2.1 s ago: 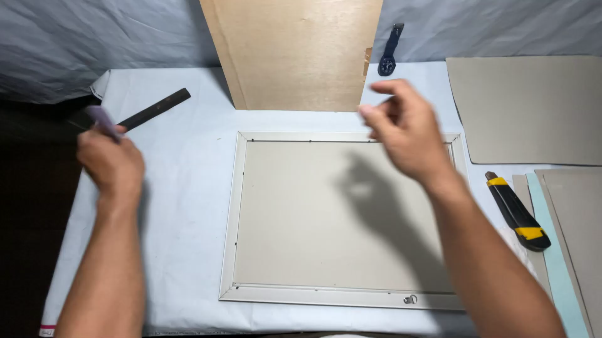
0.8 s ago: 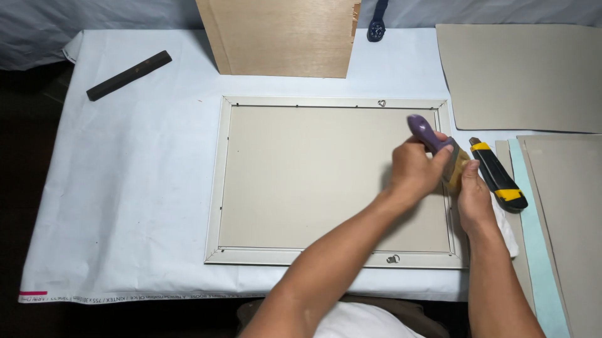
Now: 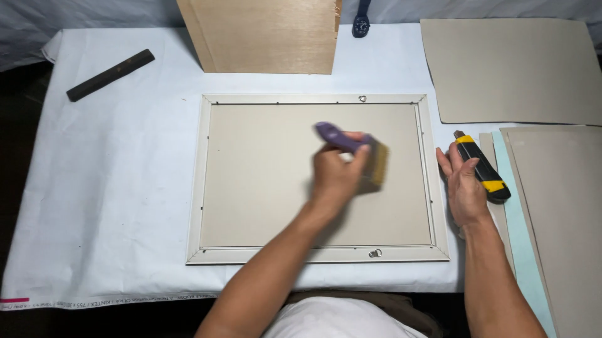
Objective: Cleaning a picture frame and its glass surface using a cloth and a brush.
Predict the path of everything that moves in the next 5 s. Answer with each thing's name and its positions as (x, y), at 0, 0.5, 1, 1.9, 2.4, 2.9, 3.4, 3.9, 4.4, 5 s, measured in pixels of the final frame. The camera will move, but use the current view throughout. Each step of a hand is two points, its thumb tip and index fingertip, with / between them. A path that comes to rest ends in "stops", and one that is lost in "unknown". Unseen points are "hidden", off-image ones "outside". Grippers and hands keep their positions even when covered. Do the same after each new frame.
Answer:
purple-handled paintbrush: (359, 153) (159, 191) (442, 217) (180, 70) outside (175, 81) (28, 319) (200, 165) (272, 276) (198, 294)
left hand: (367, 153)/(363, 143) (160, 195)/(156, 189) (448, 226)/(448, 213) (183, 61)/(174, 61) outside (181, 71)/(175, 73) (35, 289)/(8, 323) (206, 152)/(193, 166) (290, 278)/(286, 269) (203, 306)/(217, 289)
right hand: (482, 158)/(454, 142) (470, 161)/(450, 144) (468, 158)/(451, 143) (459, 156)/(451, 148) (451, 162)/(446, 151) (453, 162)/(451, 151) (444, 163)/(446, 150) (441, 165)/(444, 152) (443, 166)/(456, 146) (454, 233)/(449, 194)

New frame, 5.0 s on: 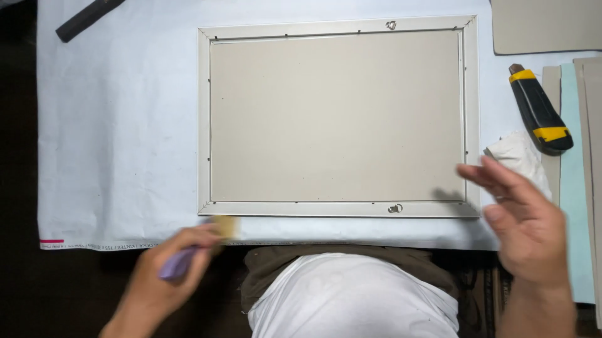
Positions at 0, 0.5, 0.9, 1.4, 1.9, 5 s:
purple-handled paintbrush: (198, 249) (268, 217) (459, 205) (513, 179) (525, 184) (525, 184)
beige cardboard backing sheet: (337, 117) (337, 117) (337, 117) (337, 117) (325, 132) hidden
left hand: (202, 260)/(215, 245) (278, 258)/(229, 159) (220, 157)/(215, 133) (229, 163)/(215, 145) (220, 150)/(212, 147) (218, 144)/(202, 127)
right hand: (483, 206)/(485, 157) (254, 226)/(246, 173) (434, 212)/(438, 195) (501, 173)/(540, 188) (439, 166)/(460, 153) unknown

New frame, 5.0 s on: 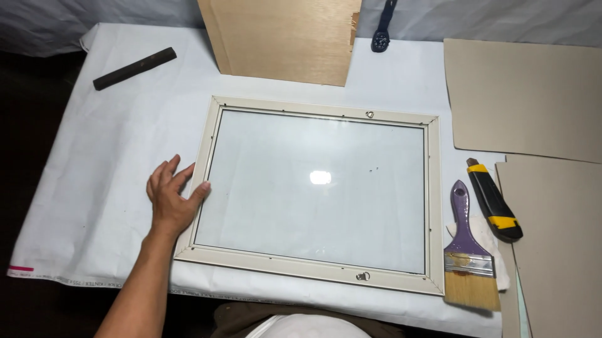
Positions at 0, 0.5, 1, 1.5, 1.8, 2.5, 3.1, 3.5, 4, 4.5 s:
white cloth: (489, 244) (489, 244) (489, 244) (489, 244) (489, 244) (489, 244) (464, 240) (401, 194) (380, 142) (359, 164)
left hand: (209, 184)/(197, 167) (250, 146)/(237, 122) (288, 112)/(286, 109) (290, 115)/(289, 106) (290, 115)/(286, 108) (194, 183)/(180, 166) (191, 185)/(183, 175) (198, 188)/(193, 177) (203, 190)/(198, 175) (203, 191)/(198, 176)

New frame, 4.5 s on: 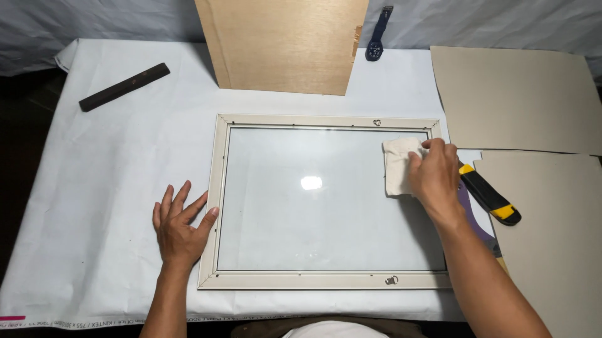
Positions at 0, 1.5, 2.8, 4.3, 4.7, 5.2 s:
white cloth: (403, 166) (403, 145) (266, 153) (299, 168) (332, 182) (301, 164)
left hand: (218, 209)/(210, 194) (217, 167)/(217, 151) (223, 168)/(215, 152) stops
right hand: (411, 157)/(425, 148) (385, 151)/(400, 133) (259, 167)/(250, 149) (292, 186)/(286, 165) (331, 200)/(318, 179) (295, 182)/(288, 162)

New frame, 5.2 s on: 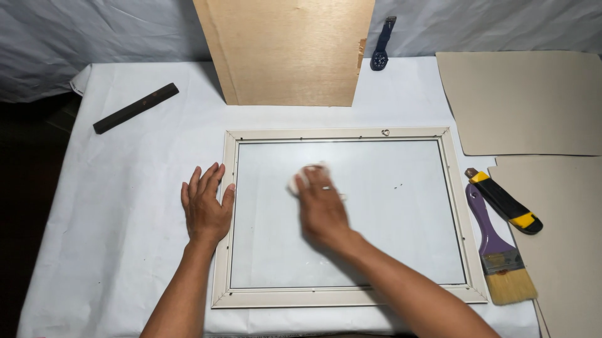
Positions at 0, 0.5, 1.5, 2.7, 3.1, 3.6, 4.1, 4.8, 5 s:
white cloth: (309, 180) (383, 153) (387, 172) (302, 215) (327, 186) (406, 158) (245, 163) (360, 235) (417, 217)
right hand: (304, 198)/(296, 177) (379, 167)/(375, 146) (371, 186)/(377, 162) (317, 230)/(297, 207) (329, 207)/(314, 187) (411, 171)/(403, 150) (248, 178)/(229, 166) (369, 257)/(343, 232) (419, 242)/(411, 209)

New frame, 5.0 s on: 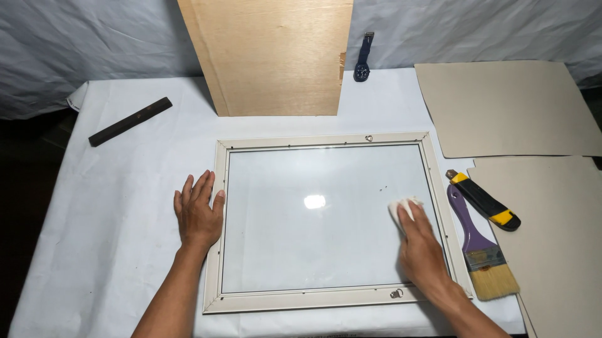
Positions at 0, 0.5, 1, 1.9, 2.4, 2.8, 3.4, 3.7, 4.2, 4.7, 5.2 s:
white cloth: (404, 212) (306, 190) (277, 186) (258, 176) (393, 163) (259, 171) (400, 162) (300, 170) (371, 165) (241, 172) (398, 154)
right hand: (408, 237)/(398, 205) (312, 216)/(300, 189) (279, 205)/(268, 182) (257, 197)/(247, 174) (390, 178)/(384, 159) (259, 189)/(248, 171) (401, 175)/(392, 159) (297, 185)/(289, 170) (371, 183)/(365, 163) (238, 194)/(228, 175) (401, 165)/(387, 156)

